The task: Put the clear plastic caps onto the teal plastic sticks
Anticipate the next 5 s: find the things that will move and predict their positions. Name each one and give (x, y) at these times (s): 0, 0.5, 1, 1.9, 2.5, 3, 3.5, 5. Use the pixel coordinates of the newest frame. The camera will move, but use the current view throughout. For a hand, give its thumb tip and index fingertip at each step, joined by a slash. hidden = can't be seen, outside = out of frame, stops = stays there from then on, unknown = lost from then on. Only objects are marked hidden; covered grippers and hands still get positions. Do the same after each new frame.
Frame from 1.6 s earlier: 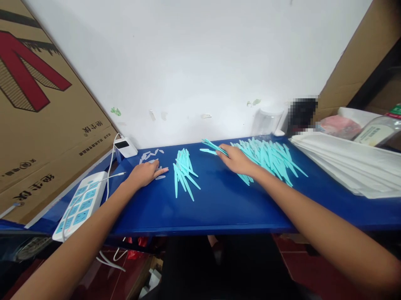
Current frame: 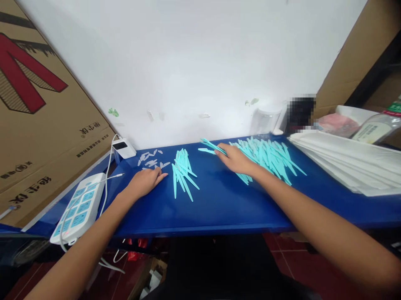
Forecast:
handful of clear plastic caps: (166, 165) (183, 150) (188, 152) (186, 153) (186, 155) (188, 155) (188, 157) (189, 162)
left hand: (166, 175)/(158, 179) (188, 138)/(188, 146) (192, 146)/(192, 148) (196, 151)/(194, 152) (196, 151)/(195, 151) (198, 152)/(197, 153) stops

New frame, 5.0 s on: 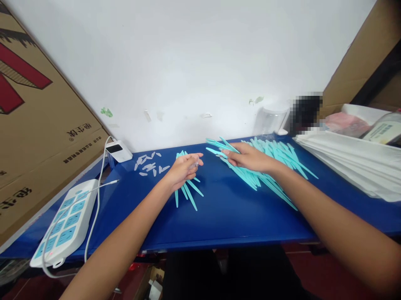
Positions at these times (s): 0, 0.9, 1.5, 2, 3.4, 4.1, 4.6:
bunch of teal plastic sticks: (224, 148) (219, 151) (216, 155) (226, 146) (222, 150) stops
left hand: (202, 156)/(202, 156) (198, 150)/(194, 157) (207, 154)/(199, 160) (193, 146)/(196, 161) (199, 154)/(201, 155) (198, 151)/(195, 160) (197, 151)/(196, 159)
right hand: (222, 152)/(233, 163) (219, 157)/(227, 169) (216, 160)/(222, 171) (226, 148)/(233, 157) (224, 155)/(233, 164) (221, 157)/(229, 165) (220, 154)/(219, 156)

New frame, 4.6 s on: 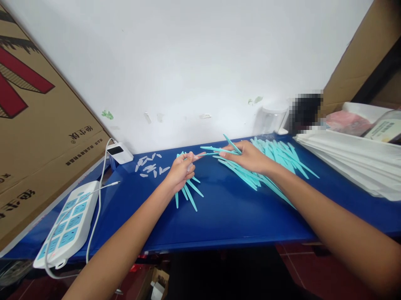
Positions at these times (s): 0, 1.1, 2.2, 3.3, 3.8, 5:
bunch of teal plastic sticks: (221, 150) (226, 147) (225, 146) (224, 157) (218, 165) (222, 162)
handful of clear plastic caps: hidden (194, 168) (184, 166) (198, 169) hidden hidden
left hand: (197, 151)/(196, 160) (197, 151)/(197, 159) (189, 156)/(192, 160) (204, 155)/(208, 159) (199, 152)/(205, 155) (199, 152)/(202, 156)
right hand: (220, 155)/(219, 156) (223, 148)/(222, 152) (222, 145)/(220, 158) (218, 164)/(220, 166) (210, 172)/(212, 175) (221, 157)/(225, 170)

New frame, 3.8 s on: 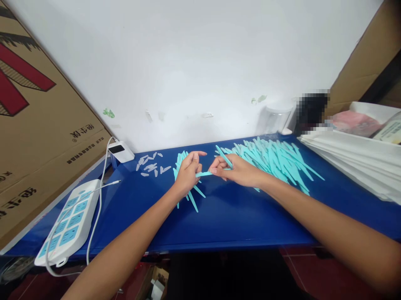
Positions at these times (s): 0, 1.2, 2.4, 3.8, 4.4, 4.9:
bunch of teal plastic sticks: (219, 165) (223, 163) (211, 166) hidden hidden hidden
bunch of teal plastic sticks: hidden hidden hidden (191, 188) (191, 188) (193, 180)
handful of clear plastic caps: hidden hidden hidden (180, 166) (170, 160) (166, 160)
left hand: (200, 152)/(207, 155) (200, 152)/(203, 155) (202, 150)/(197, 160) (180, 152)/(182, 155) (169, 150)/(171, 150) (168, 150)/(167, 150)
right hand: (211, 172)/(213, 175) (223, 157)/(227, 170) (214, 168)/(213, 177) (236, 150)/(237, 151) (184, 185)/(195, 175) (191, 179)/(197, 178)

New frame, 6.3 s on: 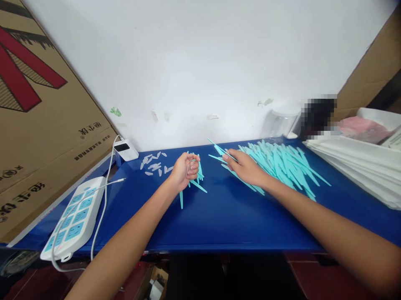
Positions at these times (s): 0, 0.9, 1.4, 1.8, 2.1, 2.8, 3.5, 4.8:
handful of clear plastic caps: (190, 167) (196, 163) (199, 161) (198, 160) (197, 161) (199, 163) (191, 168) (194, 172)
left hand: (195, 156)/(197, 159) (204, 153)/(206, 162) (209, 160)/(206, 159) (208, 159)/(208, 157) (210, 160)/(209, 160) (213, 163)/(212, 163) (196, 157)/(201, 161) (210, 164)/(210, 155)
right hand: (223, 155)/(229, 164) (222, 156)/(229, 166) (222, 156)/(231, 166) (223, 157)/(232, 169) (225, 156)/(235, 168) (224, 160)/(235, 171) (224, 155)/(230, 167) (226, 151)/(231, 164)

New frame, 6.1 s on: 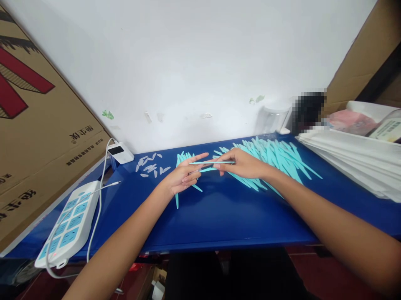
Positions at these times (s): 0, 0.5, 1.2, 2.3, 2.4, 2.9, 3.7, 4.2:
bunch of teal plastic sticks: (213, 165) (214, 165) (214, 164) (206, 167) (207, 163) (209, 156) (213, 157) (238, 143)
handful of clear plastic caps: (190, 175) (191, 176) (191, 175) hidden hidden hidden (196, 162) (182, 168)
left hand: (203, 168)/(208, 153) (205, 166)/(210, 155) (205, 166)/(210, 154) (190, 147)/(197, 155) (189, 147)/(196, 156) (199, 150)/(201, 159) (205, 158)/(205, 167) (185, 158)/(191, 155)
right hand: (215, 167)/(222, 176) (216, 169)/(222, 177) (216, 169)/(223, 176) (208, 167)/(208, 169) (208, 163)/(210, 165) (213, 156)/(212, 156) (216, 156)/(213, 155) (240, 144)/(238, 142)

